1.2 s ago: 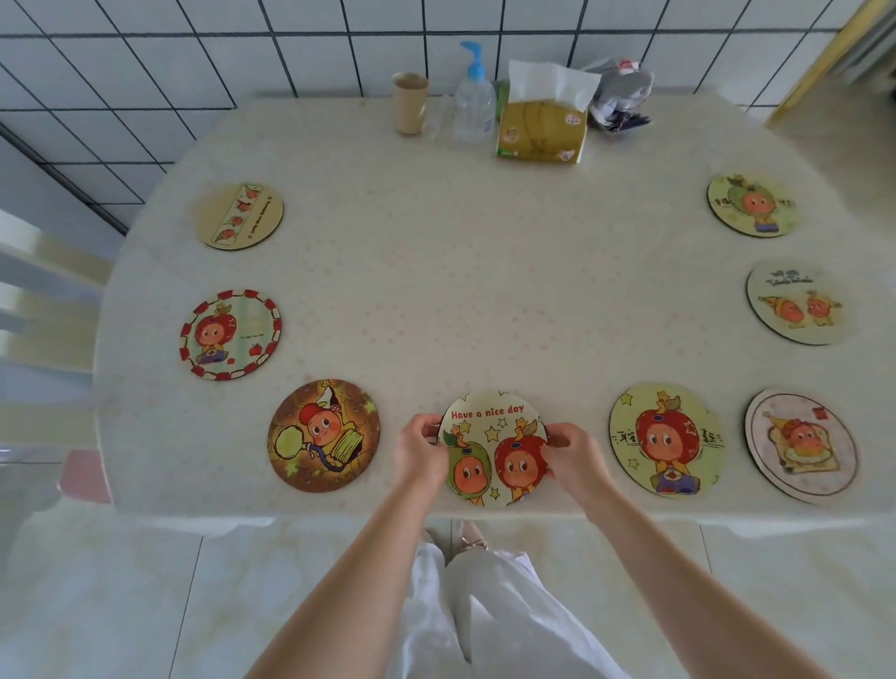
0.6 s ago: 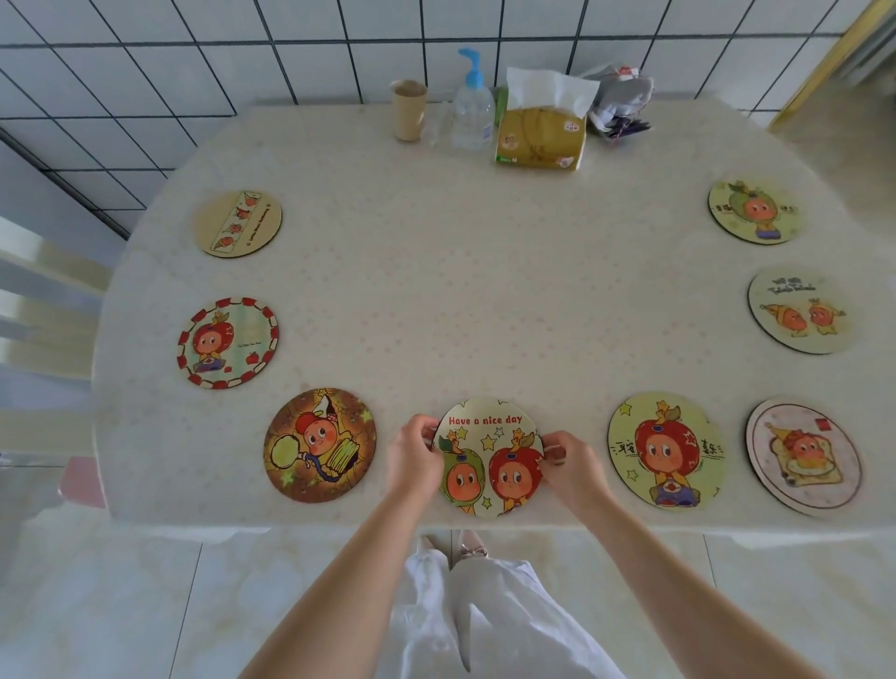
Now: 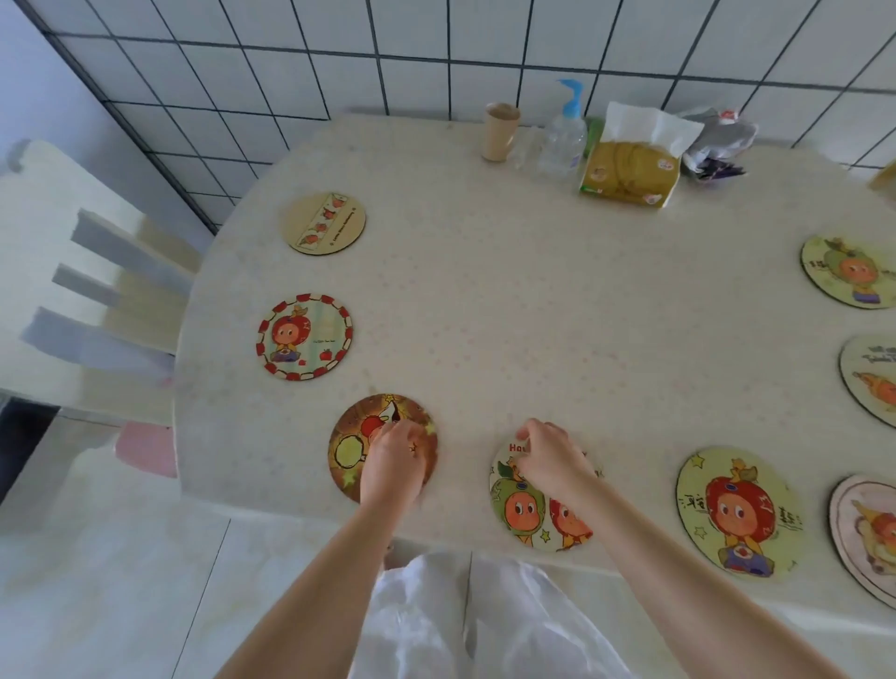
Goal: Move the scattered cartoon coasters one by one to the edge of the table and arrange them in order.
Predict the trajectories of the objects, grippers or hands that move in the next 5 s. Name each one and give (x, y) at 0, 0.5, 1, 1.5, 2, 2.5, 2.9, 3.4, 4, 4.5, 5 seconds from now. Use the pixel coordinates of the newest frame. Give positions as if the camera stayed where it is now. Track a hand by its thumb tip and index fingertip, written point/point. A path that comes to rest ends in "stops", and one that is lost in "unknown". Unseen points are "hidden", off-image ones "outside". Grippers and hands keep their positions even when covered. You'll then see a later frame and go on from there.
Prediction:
brown cartoon coaster: (381, 447) (385, 448) (387, 450) (369, 456) (371, 464) (371, 464) (371, 464) (371, 464) hidden hidden hidden
left hand: (409, 446)/(419, 427) (326, 442)/(332, 424) (330, 446)/(328, 422) (321, 424)/(327, 409) (283, 375)/(290, 364) (258, 337)/(259, 322) (258, 317)/(264, 308) (252, 312)/(258, 305) (294, 248)/(293, 243) (287, 215)/(284, 197) (287, 215)/(289, 201)
right hand: (523, 453)/(520, 434) (423, 427)/(437, 411) (430, 424)/(436, 417) (419, 471)/(413, 462) (418, 425)/(418, 421) (350, 333)/(357, 329) (330, 323)/(336, 316) (353, 297)/(347, 294) (345, 196)/(349, 186) (355, 211)/(354, 202) (366, 229)/(368, 226)

